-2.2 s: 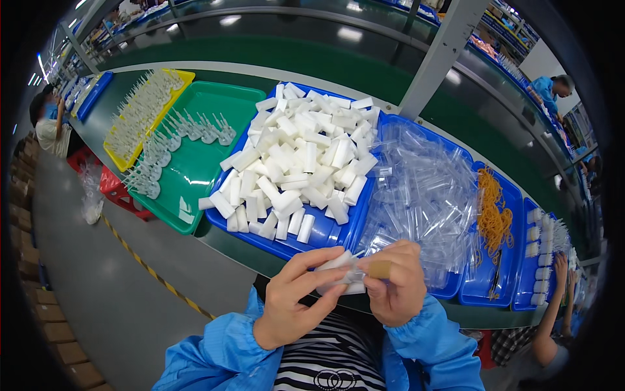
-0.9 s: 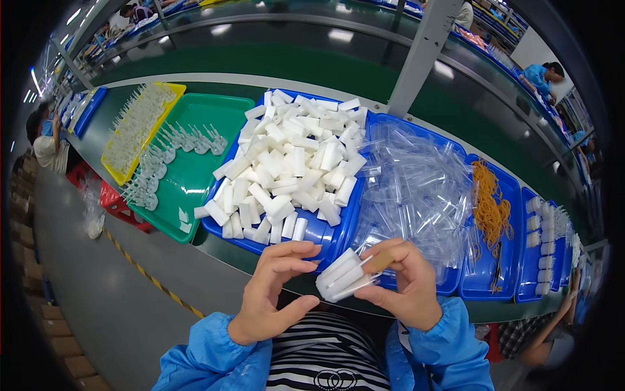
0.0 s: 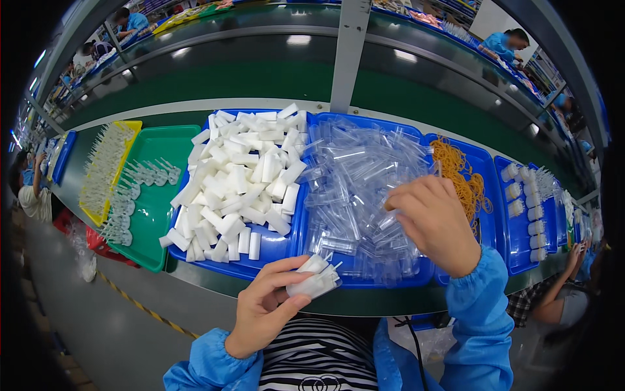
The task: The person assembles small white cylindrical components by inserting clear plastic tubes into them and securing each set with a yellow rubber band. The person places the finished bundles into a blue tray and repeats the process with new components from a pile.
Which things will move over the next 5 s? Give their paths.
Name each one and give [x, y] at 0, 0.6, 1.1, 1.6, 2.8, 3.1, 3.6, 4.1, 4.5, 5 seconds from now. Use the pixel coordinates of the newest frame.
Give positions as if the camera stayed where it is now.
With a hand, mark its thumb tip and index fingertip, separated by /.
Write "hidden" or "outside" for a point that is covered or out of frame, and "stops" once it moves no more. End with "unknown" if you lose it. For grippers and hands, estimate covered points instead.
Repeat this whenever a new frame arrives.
bundle of white components on pronged holder: [313, 279] [307, 279] [305, 280] [307, 282] [300, 278] [300, 282] [304, 287] [309, 288] [306, 288] [333, 289]
clear plastic tube: [393, 210] [339, 263] [339, 268] [331, 276] [327, 277] [334, 274] [315, 298] hidden hidden hidden
left hand: [306, 299]/[307, 273] [302, 299]/[302, 275] [300, 298]/[299, 277] [302, 301]/[302, 280] [303, 300]/[300, 280] [296, 307]/[284, 280] [297, 314]/[278, 283] [304, 316]/[295, 289] [300, 309]/[302, 284] [325, 305]/[328, 283]
right hand: [410, 219]/[396, 199] [337, 270]/[342, 239] [346, 276]/[349, 250] [340, 283]/[341, 261] [330, 288]/[325, 263] [340, 279]/[349, 248] [322, 303]/[330, 276] [319, 306]/[325, 279] [353, 290]/[361, 261] [403, 256]/[411, 229]

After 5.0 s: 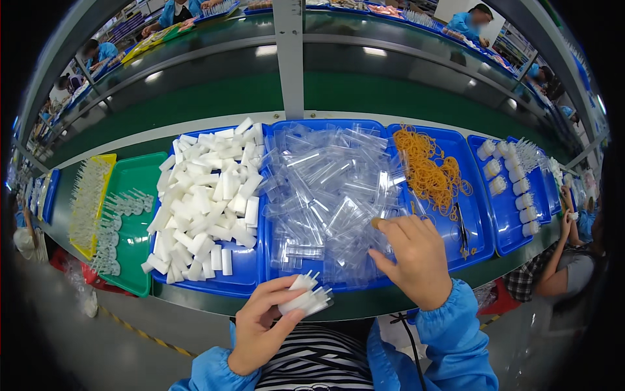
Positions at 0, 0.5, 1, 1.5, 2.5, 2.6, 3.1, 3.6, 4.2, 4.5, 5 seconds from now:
bundle of white components on pronged holder: [306, 296] [305, 294] [302, 291] [301, 294] [300, 291] [295, 290] [311, 296] [307, 303] [288, 283] stops
clear plastic tube: hidden [337, 249] [337, 254] [333, 272] [329, 284] [323, 284] [322, 303] hidden hidden hidden hidden
clear plastic tube: hidden hidden hidden hidden hidden hidden hidden hidden [327, 207] [334, 221] [319, 271]
left hand: [301, 313]/[299, 291] [301, 308]/[300, 287] [302, 311]/[299, 287] [298, 312]/[297, 288] [304, 306]/[301, 283] [301, 304]/[296, 280] [300, 326]/[288, 311] [300, 326]/[290, 291] [287, 304]/[269, 277] [289, 307]/[278, 284] [288, 307]/[283, 290]
right hand: [376, 255]/[378, 226] [352, 261]/[340, 244] [329, 271]/[333, 226] [311, 275]/[334, 249] [305, 292]/[321, 272] [298, 292]/[313, 272] [319, 306]/[326, 272] [319, 327]/[320, 303] [349, 215]/[325, 198] [338, 232]/[336, 192] [316, 284]/[319, 254]

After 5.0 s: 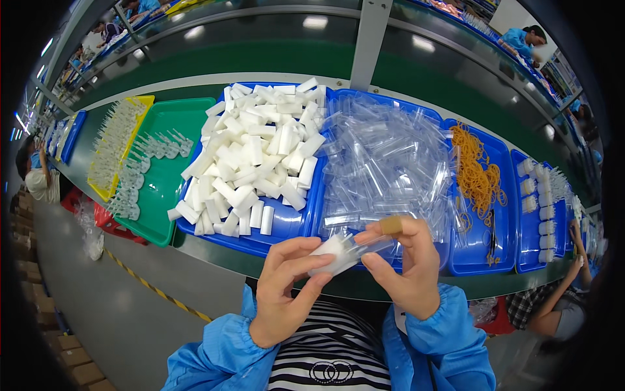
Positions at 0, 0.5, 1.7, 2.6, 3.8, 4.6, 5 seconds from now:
bundle of white components on pronged holder: [333, 257] [328, 257] [333, 259] [328, 255] [338, 270] [337, 263] [339, 264]
clear plastic tube: [371, 245] [363, 256] [366, 254] [354, 260] hidden hidden hidden
clear plastic tube: hidden hidden hidden hidden [410, 212] [370, 257] [357, 269]
left hand: [326, 279]/[327, 259] [332, 274]/[330, 255] [334, 276]/[332, 260] [332, 276]/[334, 254] [331, 290]/[337, 263] [339, 280]/[341, 257] [335, 279]/[338, 262]
right hand: [364, 258]/[375, 227] [359, 265]/[370, 234] [362, 262]/[377, 234] [357, 267]/[364, 242] [404, 229]/[406, 205] [385, 261]/[390, 240] [370, 277]/[378, 265]

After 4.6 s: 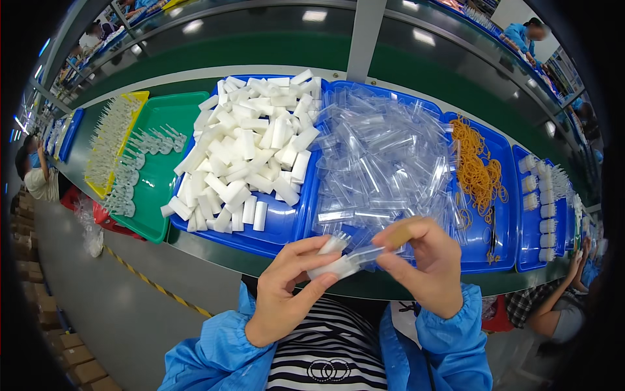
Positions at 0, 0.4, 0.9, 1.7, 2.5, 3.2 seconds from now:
bundle of white components on pronged holder: [331, 260] [333, 262] [334, 260] [340, 257] [325, 287] [309, 270]
clear plastic tube: [365, 255] [351, 268] [346, 271] hidden hidden hidden
left hand: [333, 278]/[336, 255] [329, 277]/[332, 259] [329, 276]/[334, 255] [312, 272]/[310, 229] [341, 297]/[345, 267] [344, 285]/[330, 268]
right hand: [381, 259]/[386, 238] [365, 276]/[373, 263] [356, 272]/[357, 253] [340, 279]/[351, 227] [334, 312]/[330, 267] [463, 212]/[469, 209]

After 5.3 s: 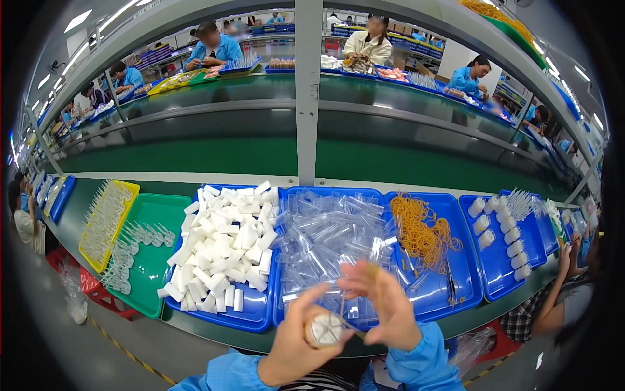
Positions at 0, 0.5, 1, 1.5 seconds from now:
bundle of white components on pronged holder: [324, 330] [313, 318] [333, 338] [330, 331]
yellow rubber band: [350, 327] [309, 329] [332, 337] [326, 332]
left hand: [354, 338]/[326, 289] [344, 334]/[318, 280] [330, 366]/[317, 314] [328, 362]/[313, 309]
right hand: [357, 337]/[353, 269] [327, 349]/[329, 316] [343, 356]/[338, 311] [343, 355]/[339, 309]

